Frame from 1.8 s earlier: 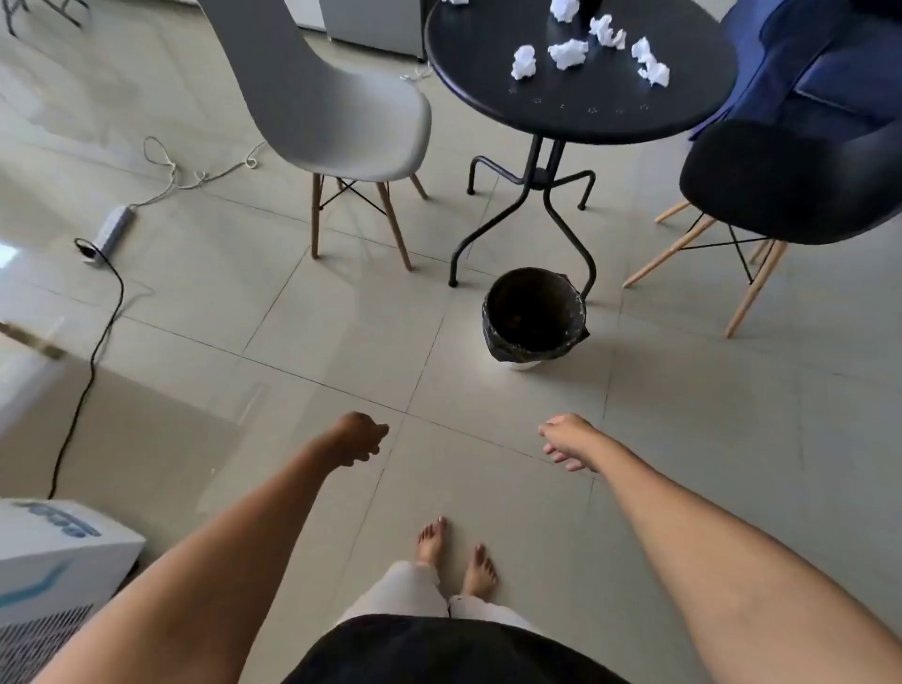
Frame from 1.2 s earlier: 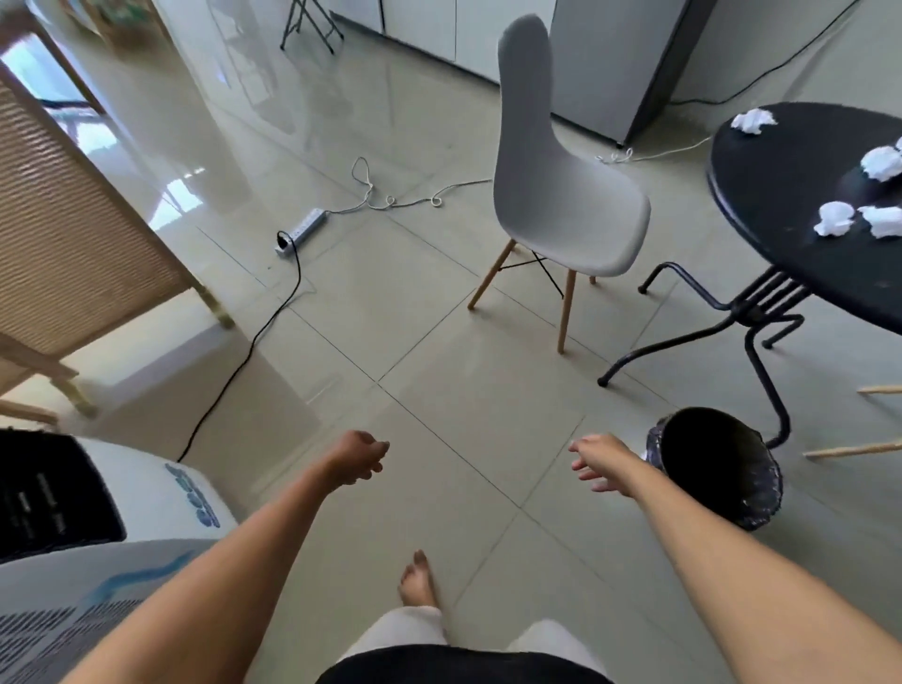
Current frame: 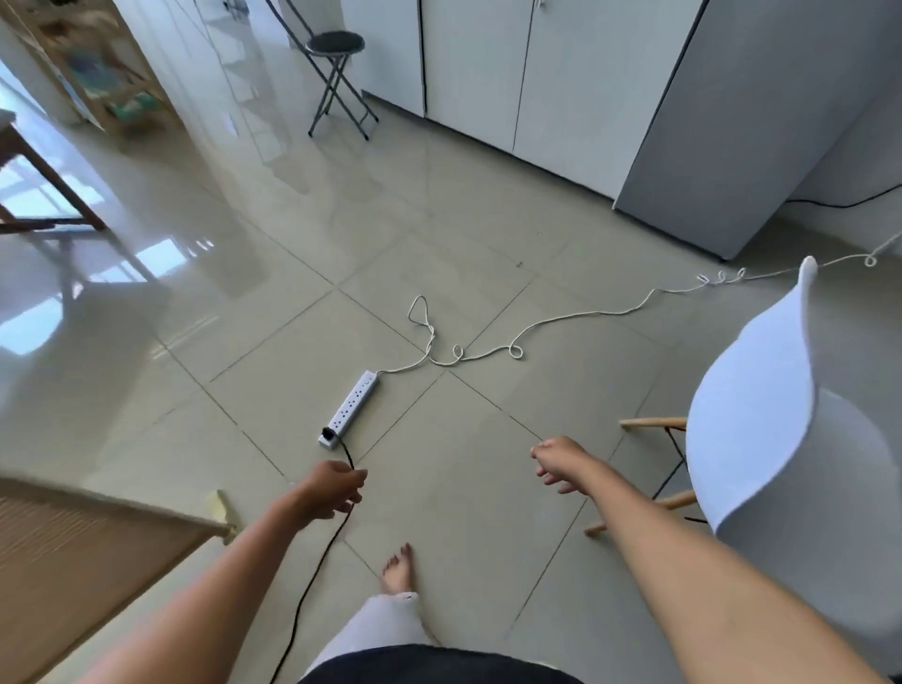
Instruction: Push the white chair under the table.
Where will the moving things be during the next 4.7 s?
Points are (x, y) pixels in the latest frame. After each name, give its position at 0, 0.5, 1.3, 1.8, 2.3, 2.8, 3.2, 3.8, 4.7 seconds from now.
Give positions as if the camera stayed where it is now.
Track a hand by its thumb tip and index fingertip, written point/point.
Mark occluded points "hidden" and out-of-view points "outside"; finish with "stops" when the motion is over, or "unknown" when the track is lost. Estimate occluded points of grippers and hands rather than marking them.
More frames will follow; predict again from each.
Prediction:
white chair: (782, 458) (782, 458) (782, 458) (782, 458) (772, 451) (824, 471) (880, 496) outside outside
left hand: (363, 475)/(361, 489) (459, 293)/(452, 298) (664, 254)/(653, 245) (860, 246)/(819, 275) (819, 277)/(821, 269) (899, 294)/(898, 287) outside outside outside
right hand: (539, 453)/(530, 459) (571, 345)/(563, 347) (670, 341)/(660, 335) (839, 375)/(824, 417) (810, 361)/(843, 359) (898, 380)/outside outside outside outside

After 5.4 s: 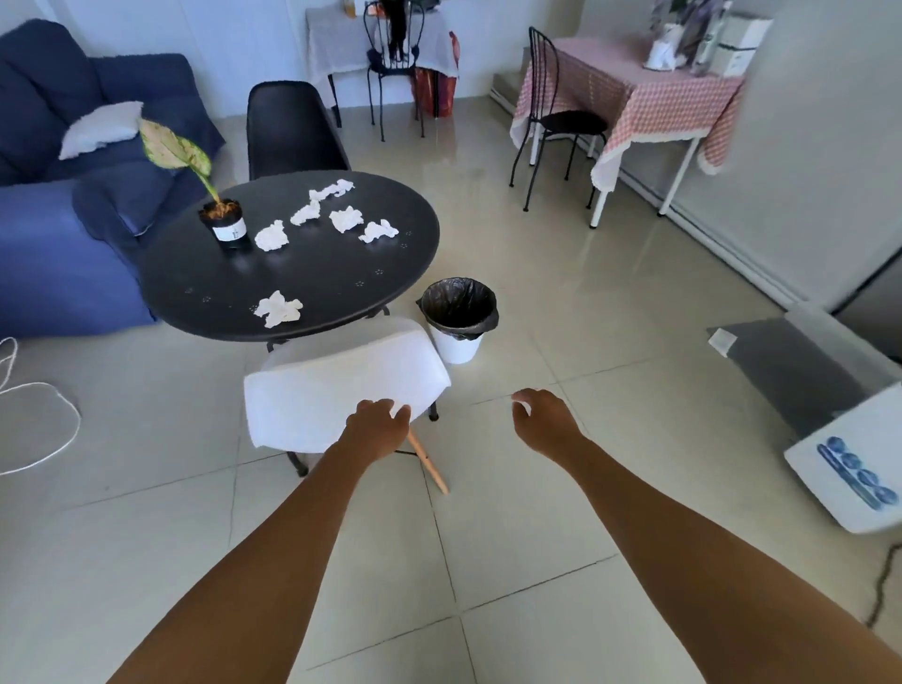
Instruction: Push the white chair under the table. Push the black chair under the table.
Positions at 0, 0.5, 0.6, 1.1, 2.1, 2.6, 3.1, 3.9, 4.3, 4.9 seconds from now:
left hand: (402, 405)/(387, 403) (597, 477)/(573, 470) (625, 479)/(599, 473) (667, 378)/(645, 381) (602, 205)/(590, 217) (528, 169)/(519, 182) (461, 139)/(455, 153) (358, 121)/(360, 133) (339, 106)/(340, 113) (298, 71)/(294, 76)
right hand: (518, 404)/(511, 396) (716, 519)/(698, 522) (741, 527)/(721, 529) (764, 406)/(753, 414) (653, 198)/(650, 207) (577, 150)/(575, 158) (486, 123)/(487, 132) (364, 105)/(363, 113) (315, 91)/(311, 98) (257, 70)/(244, 73)

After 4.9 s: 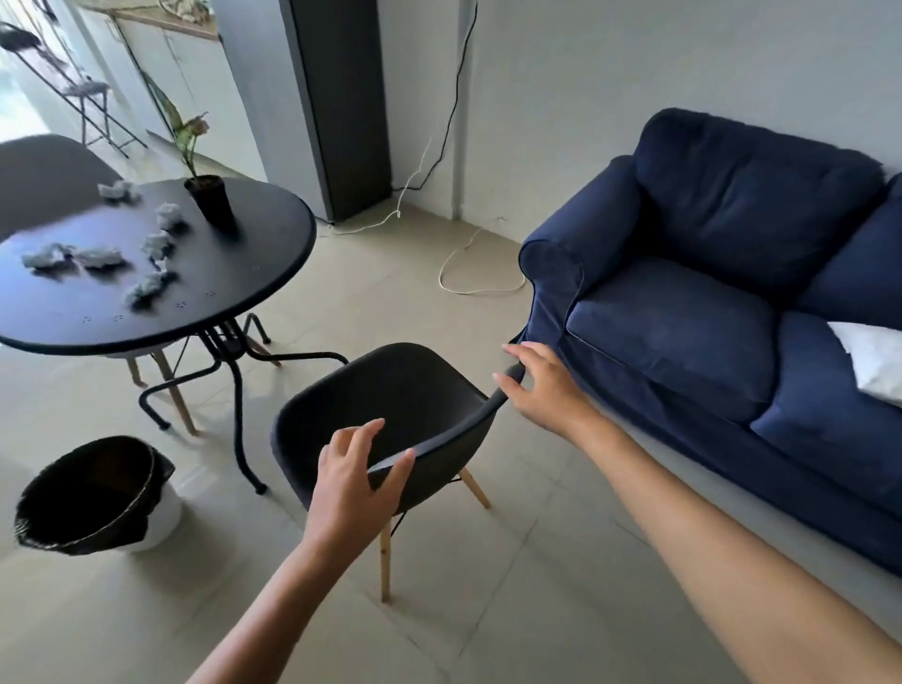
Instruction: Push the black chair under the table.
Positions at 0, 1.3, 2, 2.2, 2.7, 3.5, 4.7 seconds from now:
black chair with wooden legs: (395, 430) (382, 399) (322, 364) (320, 364) (315, 376) (302, 357) (281, 372)
left hand: (411, 453)/(382, 415) (445, 360)/(415, 370) (349, 300)/(328, 318) (331, 307)/(310, 330) (342, 321)/(323, 350) (319, 299)/(309, 304) (327, 314)/(291, 306)
right hand: (495, 375)/(499, 346) (469, 347)/(455, 345) (379, 291)/(366, 295) (367, 302)/(354, 307) (375, 312)/(360, 313) (353, 276)/(342, 279) (379, 283)/(361, 276)

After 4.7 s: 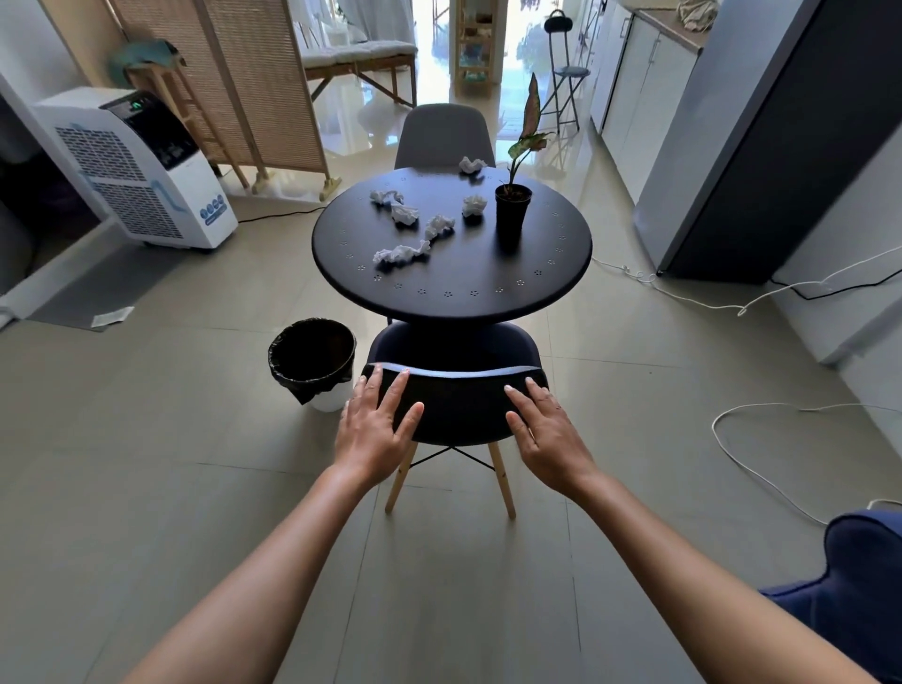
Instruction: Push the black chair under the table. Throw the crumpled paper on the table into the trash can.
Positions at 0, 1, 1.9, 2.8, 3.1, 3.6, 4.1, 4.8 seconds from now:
small crumpled paper: (386, 199) (386, 199) (386, 199) (386, 199) (386, 199) (386, 199) (386, 199) (390, 218)
left hand: (417, 405)/(403, 368) (71, 596)/(90, 620) (39, 313)/(58, 341) (204, 183)/(211, 198) (270, 173)/(271, 184) (329, 161)/(326, 175) (369, 163)/(370, 174) (375, 189)/(387, 196)
right hand: (509, 415)/(507, 387) (256, 495)/(259, 506) (171, 291)/(172, 296) (270, 208)/(272, 218) (296, 194)/(300, 205) (307, 181)/(313, 186) (356, 181)/(362, 183) (396, 213)/(414, 212)

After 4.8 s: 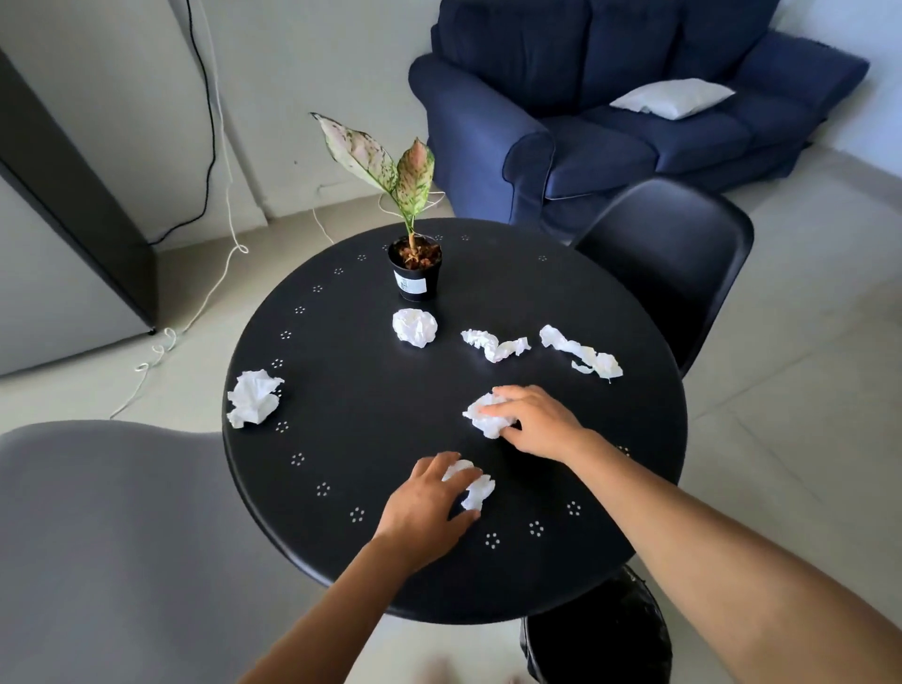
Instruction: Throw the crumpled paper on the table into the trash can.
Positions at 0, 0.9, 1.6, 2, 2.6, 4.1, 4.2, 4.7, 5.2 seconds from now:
small crumpled paper: (471, 485) (664, 621) (566, 617) (558, 614) (558, 614) (558, 614) (558, 614) (558, 614) hidden
large crumpled paper wad: (488, 415) (740, 629) (631, 666) hidden hidden hidden hidden hidden hidden
jagged crumpled paper: (254, 398) (254, 398) (254, 398) (254, 398) (254, 398) (323, 382) (362, 372) (659, 504) (700, 653)
round crumpled paper ball: (414, 327) (414, 327) (414, 327) (414, 327) (414, 327) (416, 325) (444, 328) (759, 523) outside
left hand: (478, 503)/(481, 463) (676, 615)/(694, 617) (604, 632)/(600, 604) (627, 637)/(623, 611) (703, 578)/(686, 548) (316, 384)/(329, 356) (349, 374)/(364, 346) (650, 502)/(684, 475) (692, 650)/(712, 632)
right hand: (507, 425)/(480, 405) (769, 675)/(746, 635) outside/(651, 663) outside/(680, 664) (745, 579)/(746, 551) (421, 340)/(408, 321) (445, 344)/(432, 322) (761, 554)/(748, 508) outside/(752, 680)

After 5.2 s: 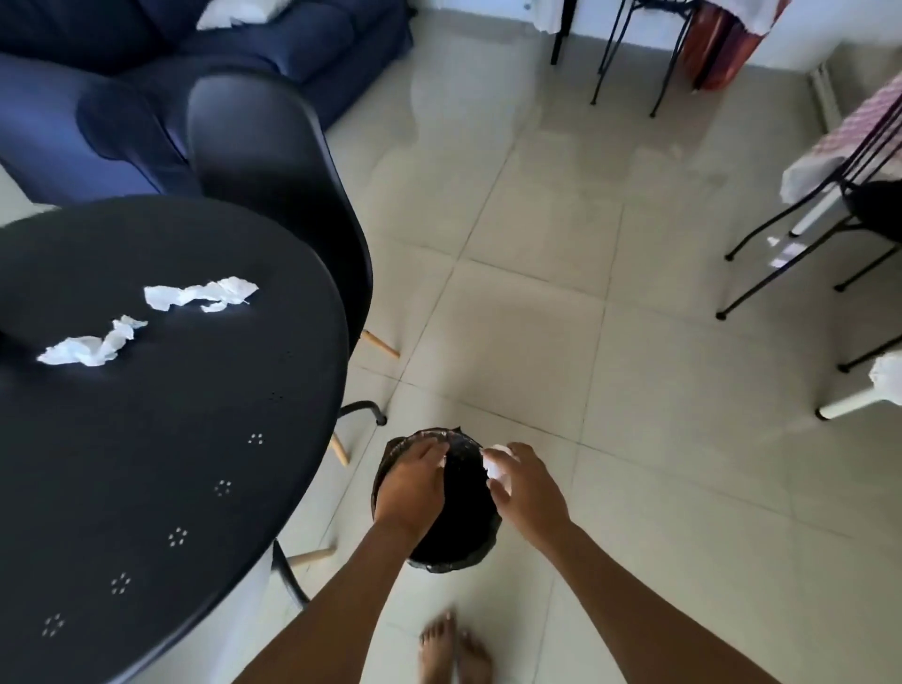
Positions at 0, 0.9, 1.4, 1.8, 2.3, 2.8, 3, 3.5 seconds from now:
short twisted crumpled paper: (92, 346) (92, 346) (92, 346) (92, 346) (121, 341) (275, 316) (389, 351) (437, 489)
long twisted crumpled paper: (202, 295) (202, 295) (202, 295) (202, 295) (174, 288) (331, 302) (438, 345) (499, 480)
left hand: (431, 463)/(444, 436) (437, 459)/(435, 438) (264, 386)/(243, 345) (79, 360)/(38, 340) (97, 354)/(112, 335) (252, 328)/(268, 326) (370, 360)/(380, 355) (432, 502)/(433, 510)
right hand: (492, 476)/(484, 445) (469, 451)/(471, 427) (349, 335)/(351, 296) (199, 306)/(179, 274) (218, 292)/(211, 301) (364, 311)/(368, 327) (465, 356)/(472, 371) (522, 500)/(521, 504)

